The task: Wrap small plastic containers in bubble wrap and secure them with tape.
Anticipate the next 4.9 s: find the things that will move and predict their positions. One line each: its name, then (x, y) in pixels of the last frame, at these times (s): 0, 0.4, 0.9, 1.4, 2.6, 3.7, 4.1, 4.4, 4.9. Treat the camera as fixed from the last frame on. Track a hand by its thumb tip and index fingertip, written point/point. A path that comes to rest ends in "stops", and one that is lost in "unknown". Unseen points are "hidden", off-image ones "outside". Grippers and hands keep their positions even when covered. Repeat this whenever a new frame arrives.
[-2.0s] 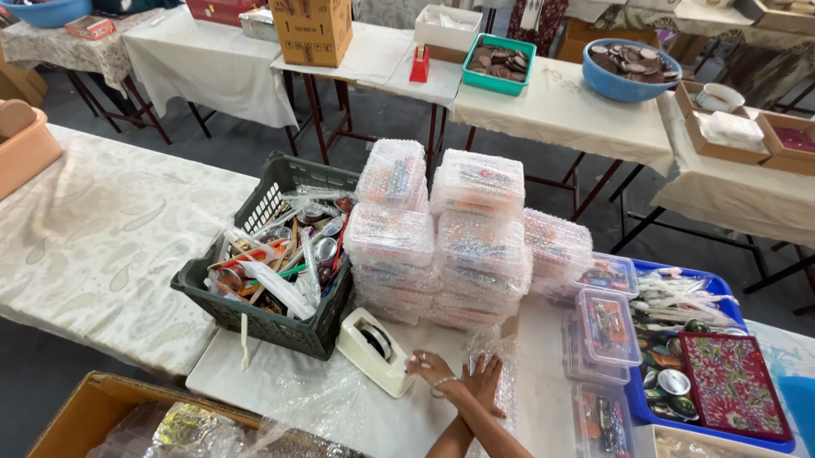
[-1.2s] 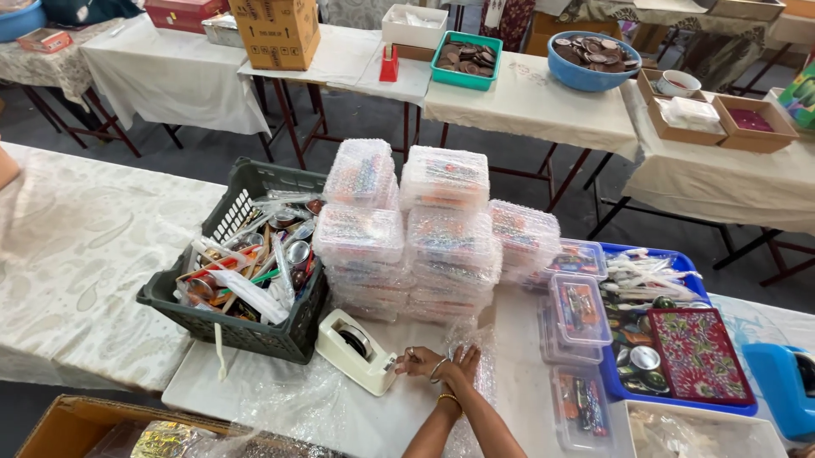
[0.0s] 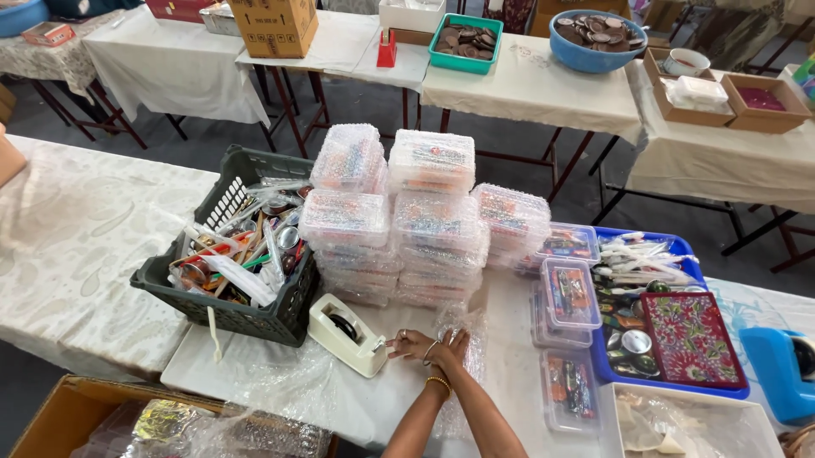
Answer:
left hand: (466, 351)/(472, 327) (470, 355)/(473, 329) (463, 382)/(455, 323) (460, 375)/(457, 305) (467, 377)/(461, 307) (471, 365)/(456, 323) (470, 371)/(457, 326) (472, 374)/(458, 327) (453, 366)/(451, 335)
right hand: (393, 343)/(397, 343) (394, 342)/(399, 343) (430, 307)/(427, 313) (466, 329)/(471, 334) (497, 351)/(507, 362) (369, 313)/(373, 322) (374, 318)/(380, 326) (388, 333)/(384, 334) (420, 331)/(418, 335)

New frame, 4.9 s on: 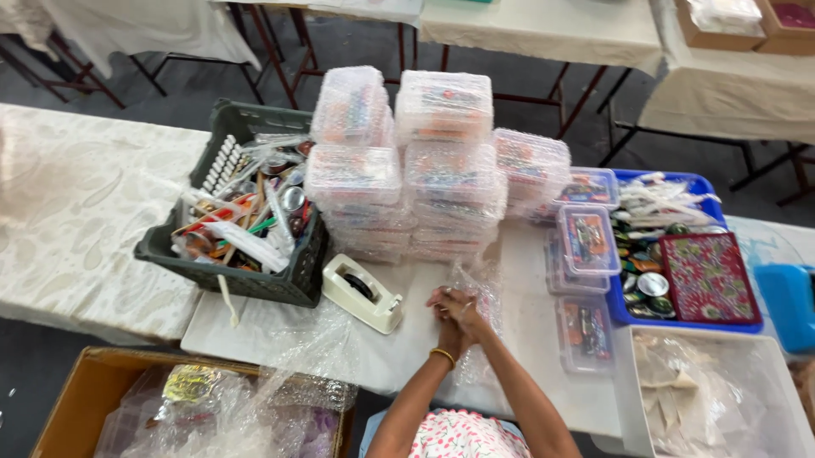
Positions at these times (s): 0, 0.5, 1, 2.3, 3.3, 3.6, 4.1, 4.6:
left hand: (469, 324)/(466, 294) (498, 359)/(474, 297) (495, 360)/(474, 296) (491, 289)/(487, 279) (479, 302)/(470, 276) (486, 295)/(488, 289) (487, 295)/(479, 270) (488, 298)/(488, 285)
right hand: (437, 294)/(435, 297) (485, 333)/(490, 337) (487, 341)/(509, 342) (497, 296)/(509, 278) (498, 294)/(502, 285) (500, 293)/(503, 285) (486, 300)/(495, 284) (498, 302)/(500, 292)

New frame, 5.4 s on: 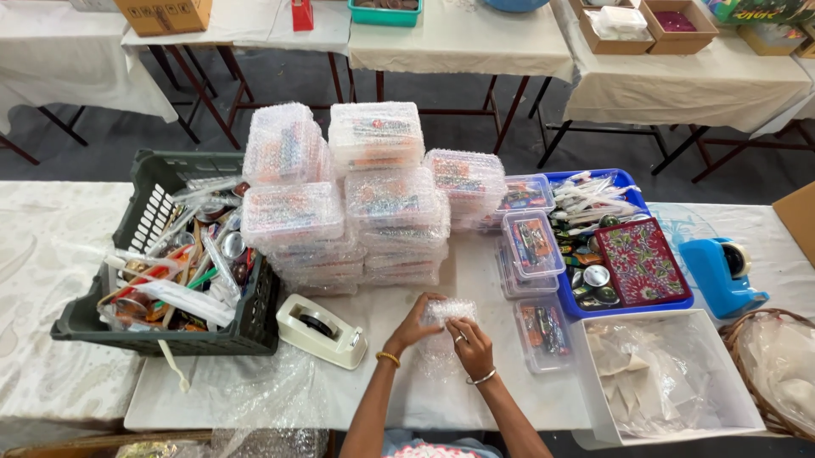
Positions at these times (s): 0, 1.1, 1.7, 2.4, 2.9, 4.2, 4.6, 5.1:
bubble-wrapped plastic container: (444, 331) (444, 320) (446, 307) (437, 311) (438, 314) (439, 306) (430, 302) (456, 315)
left hand: (441, 329)/(443, 299) (448, 314)/(432, 284) (451, 305)/(439, 278) (442, 308)/(431, 280) (442, 306)/(429, 279) (438, 304)/(428, 273) (430, 305)/(419, 273) (430, 323)/(415, 306)
right hand: (455, 327)/(449, 320) (357, 327)/(355, 326) (361, 324)/(365, 327) (412, 370)/(410, 362) (457, 311)/(456, 316) (445, 298)/(454, 313) (445, 342)/(451, 350) (472, 325)/(465, 324)

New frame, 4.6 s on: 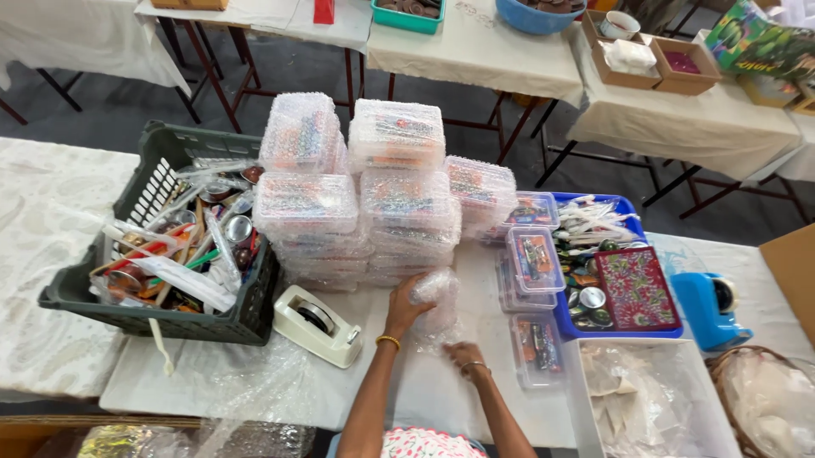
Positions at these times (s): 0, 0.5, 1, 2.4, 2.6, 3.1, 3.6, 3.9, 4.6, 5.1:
bubble-wrapped plastic container: (436, 303) (457, 318) (457, 323) (446, 328) (441, 329) stops
left hand: (435, 306)/(427, 273) (431, 324)/(417, 306) (455, 334)/(447, 294) (448, 300)/(443, 297) (443, 299)/(439, 295) (441, 298)/(436, 287) (433, 299)/(427, 290) (435, 300)/(425, 291) (440, 308)/(442, 297) (439, 304)/(424, 278)
right hand: (443, 344)/(447, 353) (473, 329)/(465, 328) (465, 328)/(476, 304) (455, 305)/(462, 296) (449, 304)/(457, 287) (446, 298)/(451, 295) stops

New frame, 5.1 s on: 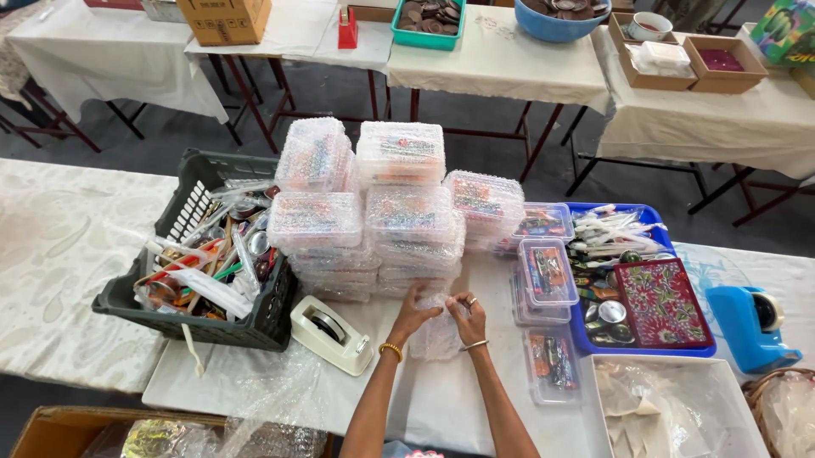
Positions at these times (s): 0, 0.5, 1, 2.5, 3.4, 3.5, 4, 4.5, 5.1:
bubble-wrapped plastic container: (436, 327) (436, 328) (433, 323) (455, 330) (455, 327) (456, 327) (450, 331) stops
left hand: (439, 307)/(425, 281) (440, 307)/(439, 298) (442, 319)/(435, 291) (461, 324)/(454, 303) (460, 324)/(453, 300) (460, 323)/(454, 300) (456, 322)/(449, 300) (446, 314)/(437, 292) (444, 326)/(439, 294)
right hand: (447, 300)/(453, 299) (438, 304)/(441, 295) (441, 310)/(440, 304) (377, 346)/(377, 331) (380, 347)/(384, 333) (383, 350)/(384, 337) (400, 373)/(401, 370) (465, 323)/(458, 326) (456, 313)/(455, 333)

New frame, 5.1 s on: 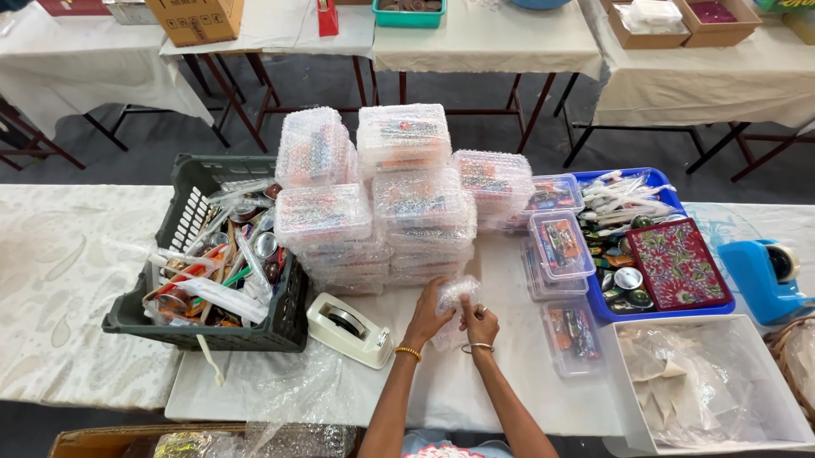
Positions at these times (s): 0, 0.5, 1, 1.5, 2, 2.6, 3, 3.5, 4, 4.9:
bubble-wrapped plastic container: (455, 312) (451, 310) (453, 308) (485, 318) (529, 286) (502, 156) (484, 165) stops
clear lidded plastic container with colorful label: (551, 193) (551, 193) (551, 193) (551, 193) (551, 193) (551, 193) (551, 193) (551, 193) (543, 199) (548, 294)
left hand: (454, 311)/(446, 279) (450, 307)/(438, 274) (457, 318)/(440, 279) (502, 345)/(519, 336) (497, 338)/(513, 326) (414, 322)/(411, 309) (410, 323)/(407, 309) (407, 327)/(401, 313) (401, 329)/(398, 315) (408, 337)/(410, 324)
right hand: (464, 297)/(464, 316) (468, 304)/(488, 302) (457, 325)/(478, 323) (532, 334)/(521, 334) (571, 311)/(562, 301) (546, 150)/(533, 149) (515, 159)/(525, 161) (578, 159)/(586, 171) (547, 207)/(575, 213) (582, 286)/(602, 296)

